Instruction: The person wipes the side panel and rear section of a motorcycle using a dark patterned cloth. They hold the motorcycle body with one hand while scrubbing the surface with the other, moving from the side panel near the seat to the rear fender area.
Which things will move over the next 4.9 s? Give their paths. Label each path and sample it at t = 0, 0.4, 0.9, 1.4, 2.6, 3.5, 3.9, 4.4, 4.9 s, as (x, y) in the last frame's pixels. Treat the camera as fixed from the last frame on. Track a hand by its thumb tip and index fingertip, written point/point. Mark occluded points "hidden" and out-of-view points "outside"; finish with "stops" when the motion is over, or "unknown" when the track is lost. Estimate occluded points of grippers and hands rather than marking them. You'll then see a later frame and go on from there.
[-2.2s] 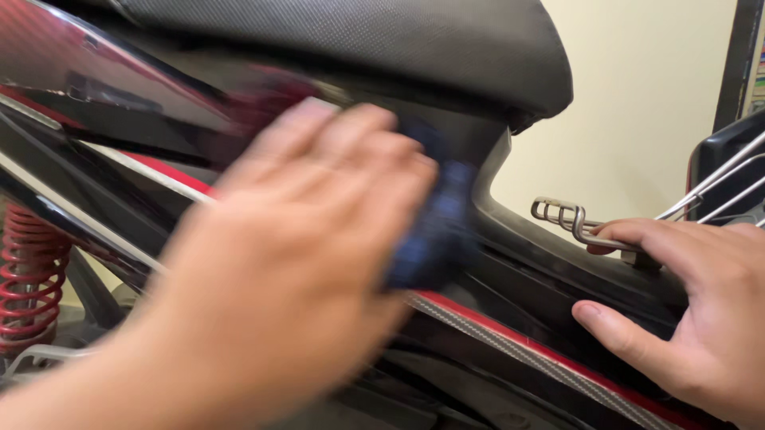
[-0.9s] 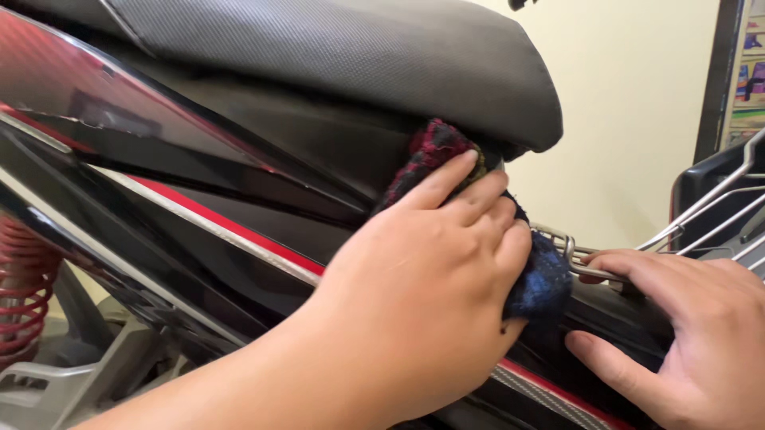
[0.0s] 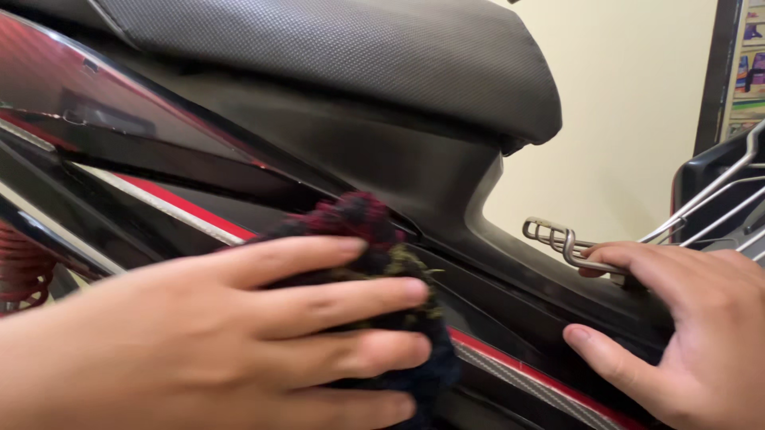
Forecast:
dark red and blue patterned cloth: (365, 299) (395, 274) (432, 233) (451, 228) (498, 231) (446, 222) (348, 191) (385, 214) (481, 234)
left hand: (337, 399)/(422, 407) (319, 336)/(429, 280) (431, 332)/(459, 210) (459, 332)/(476, 209) (516, 332)/(504, 243) (478, 329)/(483, 209) (354, 299)/(378, 164) (389, 323)/(415, 184) (499, 336)/(498, 218)

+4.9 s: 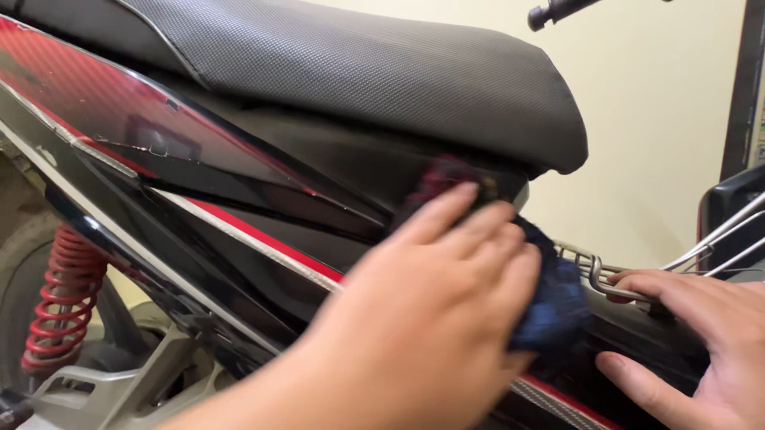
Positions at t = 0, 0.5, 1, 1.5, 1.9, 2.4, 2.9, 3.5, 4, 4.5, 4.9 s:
dark red and blue patterned cloth: (508, 260) (549, 256) (558, 267) (468, 244) (378, 224) (421, 242) (456, 261) (398, 226) (454, 246) (527, 254) (511, 247)
left hand: (525, 359)/(524, 246) (582, 327)/(538, 288) (570, 330)/(546, 313) (502, 343)/(503, 230) (386, 322)/(417, 198) (426, 344)/(456, 221) (448, 371)/(479, 235) (405, 329)/(431, 194) (466, 352)/(489, 227) (544, 350)/(532, 268) (530, 339)/(515, 265)

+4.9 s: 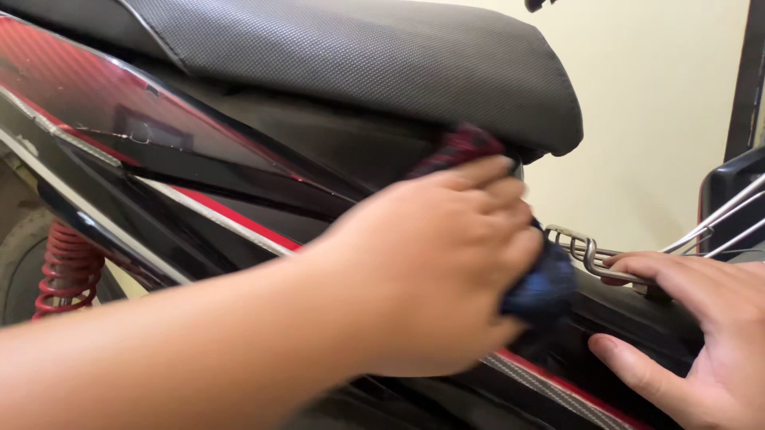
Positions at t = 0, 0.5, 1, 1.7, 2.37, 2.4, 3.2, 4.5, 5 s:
dark red and blue patterned cloth: (508, 233) (459, 240) (408, 235) (413, 205) (491, 247) (507, 251) (345, 240) (388, 205) (385, 223)
left hand: (527, 323)/(513, 250) (484, 352)/(496, 249) (405, 345)/(454, 216) (449, 318)/(461, 187) (512, 354)/(519, 232) (528, 355)/(531, 236) (304, 328)/(384, 230) (428, 316)/(435, 178) (407, 329)/(442, 206)

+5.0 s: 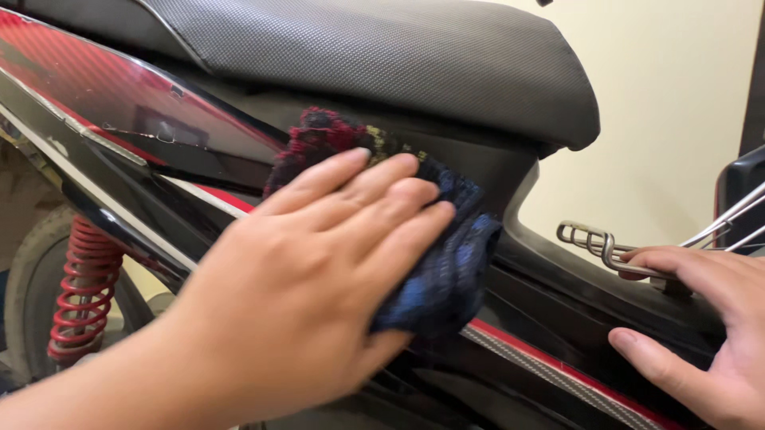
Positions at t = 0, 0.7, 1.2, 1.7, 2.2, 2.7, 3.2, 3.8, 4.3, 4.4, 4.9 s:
dark red and blue patterned cloth: (400, 225) (416, 203) (393, 202) (397, 208) (411, 220) (435, 231) (529, 278) (538, 337) (468, 316) (555, 358) (517, 336)
left hand: (422, 326)/(457, 208) (457, 314)/(469, 183) (427, 304)/(444, 175) (415, 310)/(444, 187) (418, 326)/(453, 197) (435, 333)/(471, 212) (552, 388)/(569, 257) (353, 428)/(425, 186) (365, 412)/(425, 201) (367, 412)/(424, 203) (379, 395)/(427, 209)
right hand: (617, 337)/(627, 276) (614, 340)/(625, 272) (614, 339)/(624, 273) (618, 340)/(630, 273) (615, 341)/(627, 273) (613, 339)/(628, 277) (648, 341)/(626, 256) (491, 411)/(498, 304) (424, 394)/(405, 317) outside/(496, 365) (477, 413)/(455, 338)

